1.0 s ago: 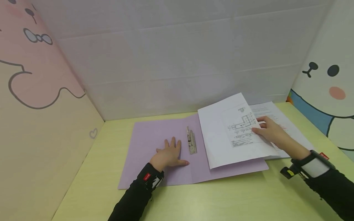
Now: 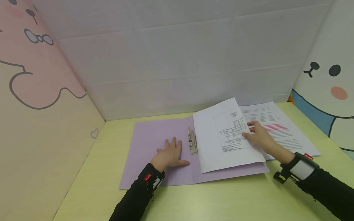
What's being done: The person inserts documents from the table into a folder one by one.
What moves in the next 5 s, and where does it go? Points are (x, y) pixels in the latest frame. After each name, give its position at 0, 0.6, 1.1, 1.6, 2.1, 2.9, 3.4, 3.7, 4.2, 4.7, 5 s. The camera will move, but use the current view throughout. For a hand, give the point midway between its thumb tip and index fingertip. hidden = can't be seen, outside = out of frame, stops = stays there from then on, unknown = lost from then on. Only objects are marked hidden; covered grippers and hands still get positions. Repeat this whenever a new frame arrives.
text sheet with pink highlighting: (274, 129) (274, 129) (274, 129) (274, 129) (274, 129) (274, 129) (273, 129) (274, 129) (276, 129) (279, 128) (282, 127)
right hand: (245, 128) (240, 131) (238, 133) (244, 131) (259, 128) (300, 130) (296, 132) (296, 131) (299, 129) (302, 126) (306, 123)

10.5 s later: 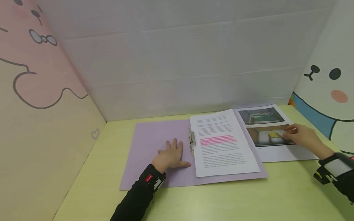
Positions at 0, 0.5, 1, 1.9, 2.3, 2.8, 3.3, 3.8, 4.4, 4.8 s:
photo sheet with green and brown pictures: (275, 131) (275, 131) (276, 131) (280, 131) (283, 129) (284, 126) (282, 123) (279, 121) (270, 120) (269, 119)
right hand: (284, 132) (300, 136) (303, 137) (308, 134) (309, 131) (313, 127) (315, 127) (313, 127) (302, 126) (301, 127)

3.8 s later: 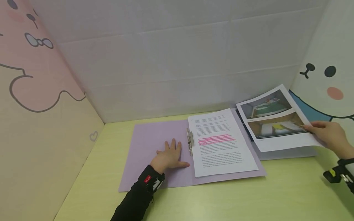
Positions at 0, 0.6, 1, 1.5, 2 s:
photo sheet with green and brown pictures: (276, 120) (267, 119) (267, 118) (264, 118) hidden
right hand: (309, 125) (299, 124) (297, 125) (295, 125) unknown

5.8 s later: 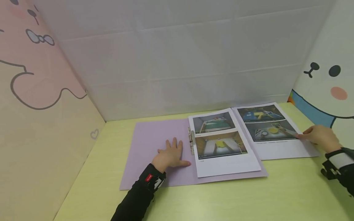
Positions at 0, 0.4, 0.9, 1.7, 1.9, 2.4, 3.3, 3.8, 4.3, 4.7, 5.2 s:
photo sheet with blue and gray pictures: (274, 129) (275, 128) (276, 128) (281, 125) (282, 124) (279, 122) (271, 116) (262, 118) (263, 119) (263, 120) (253, 124)
right hand: (303, 137) (304, 136) (305, 136) (308, 130) (309, 128) (310, 127) (306, 126) (294, 126) (292, 126) (291, 126) (280, 128)

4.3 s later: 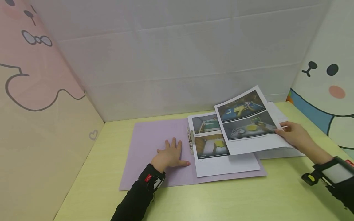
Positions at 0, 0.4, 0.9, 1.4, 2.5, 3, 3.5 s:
photo sheet with blue and gray pictures: (249, 122) (249, 123) (239, 127) (240, 128) (235, 135) stops
right hand: (278, 127) (277, 127) (266, 130) (265, 130) (257, 135) (273, 134) (298, 130)

